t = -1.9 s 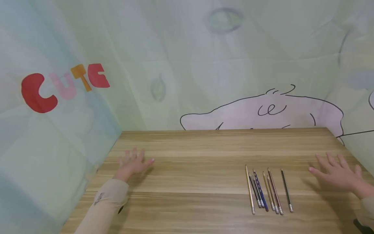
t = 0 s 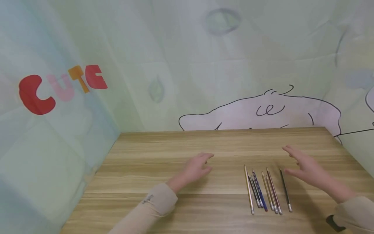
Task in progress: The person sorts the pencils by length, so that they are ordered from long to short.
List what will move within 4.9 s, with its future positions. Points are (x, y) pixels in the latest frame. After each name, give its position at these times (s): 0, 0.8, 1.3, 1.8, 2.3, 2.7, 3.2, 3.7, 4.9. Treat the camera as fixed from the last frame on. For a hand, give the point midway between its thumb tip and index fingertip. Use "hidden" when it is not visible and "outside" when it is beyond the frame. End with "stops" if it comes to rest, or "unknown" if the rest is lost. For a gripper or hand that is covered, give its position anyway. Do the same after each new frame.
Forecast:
yellow pencil: (249, 189) (249, 189) (249, 189) (249, 189) (249, 189) (248, 188) (248, 187) (248, 188) (249, 169)
red striped pencil: (274, 190) (274, 190) (274, 190) (274, 190) (274, 190) (275, 191) (275, 190) (275, 190) (267, 169)
left hand: (205, 160) (228, 174) (236, 179) (240, 183) (242, 184) (242, 184) (242, 183) (242, 184) (241, 165)
right hand: (274, 157) (267, 166) (264, 174) (262, 177) (261, 180) (261, 180) (261, 180) (261, 181) (256, 158)

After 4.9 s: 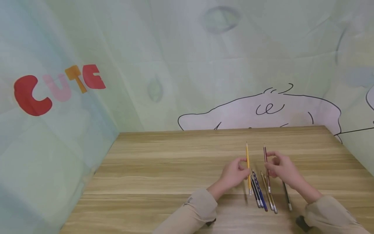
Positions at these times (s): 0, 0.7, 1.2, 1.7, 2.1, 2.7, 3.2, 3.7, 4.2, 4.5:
yellow pencil: (249, 169) (250, 169) (250, 170) (237, 168) (218, 164) (194, 161) (183, 163) stops
red striped pencil: (267, 168) (258, 170) (256, 173) (243, 170) (230, 163) (210, 161) (201, 160) (191, 162) (189, 163) (188, 163)
left hand: (241, 164) (243, 164) (243, 167) (231, 164) (211, 160) (187, 156) (178, 159) (175, 161) stops
right hand: (256, 158) (248, 161) (246, 163) (233, 160) (220, 155) (201, 153) (192, 152) (183, 154) (181, 156) (180, 156)

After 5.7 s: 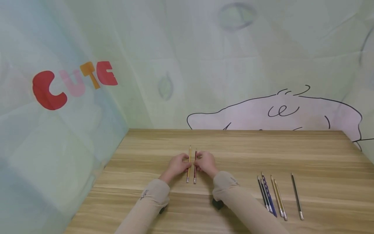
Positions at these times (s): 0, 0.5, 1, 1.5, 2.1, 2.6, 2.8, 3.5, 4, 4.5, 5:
left hand: (183, 160) (183, 160) (183, 160) (183, 160) (183, 160) (184, 158) (187, 155) (210, 159) (228, 163) (239, 165) (247, 171)
right hand: (188, 159) (187, 157) (187, 157) (186, 156) (187, 157) (192, 155) (195, 157) (226, 162) (251, 159) (270, 158) (282, 161)

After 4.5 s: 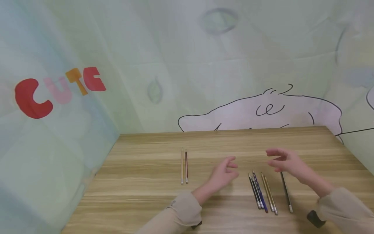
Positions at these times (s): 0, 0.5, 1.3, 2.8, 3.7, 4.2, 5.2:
blue patterned pencil: (259, 191) (259, 191) (259, 191) (258, 189) (258, 188) (257, 188) (256, 182)
black pencil with eraser: (286, 191) (286, 191) (286, 191) (283, 188) (282, 188) (282, 187) (282, 184)
left hand: (230, 164) (238, 169) (250, 178) (249, 183) (254, 185) (253, 185) (254, 181)
right hand: (258, 156) (270, 157) (278, 170) (274, 179) stops

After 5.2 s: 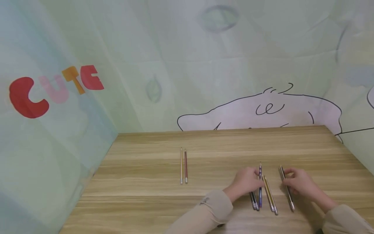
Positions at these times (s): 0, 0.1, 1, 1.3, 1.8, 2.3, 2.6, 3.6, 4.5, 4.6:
blue patterned pencil: (261, 185) (260, 183) (257, 168) (257, 167) (252, 168) (251, 170) (251, 170) (248, 170) (219, 168) (215, 167)
black pencil with eraser: (287, 187) (286, 184) (273, 163) (265, 163) (259, 167) (256, 168) (256, 168) (252, 169) (229, 167) (226, 166)
left hand: (254, 180) (253, 177) (249, 161) (249, 160) (245, 161) (244, 162) (244, 163) (241, 163) (212, 160) (209, 160)
right hand: (274, 176) (273, 174) (262, 153) (255, 154) (248, 157) (245, 158) (244, 159) (241, 160) (220, 158) (217, 157)

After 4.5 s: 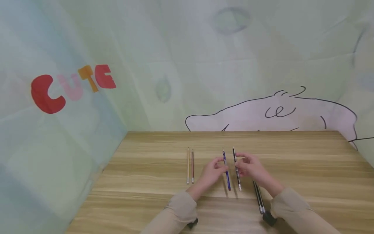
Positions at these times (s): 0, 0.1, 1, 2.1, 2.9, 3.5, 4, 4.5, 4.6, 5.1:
blue patterned pencil: (226, 169) (223, 168) (195, 166) (187, 168) (186, 168) (186, 168) (188, 167) (197, 165) (198, 165) (202, 165)
black pencil with eraser: (237, 168) (234, 168) (209, 161) (198, 164) stops
left hand: (220, 161) (216, 161) (188, 159) (179, 163) (179, 162) (179, 161) (181, 160) (190, 159) (191, 159) (195, 158)
right hand: (228, 159) (224, 159) (201, 153) (190, 158) (190, 160) (190, 161) (193, 161) (203, 165) (206, 166) (222, 170)

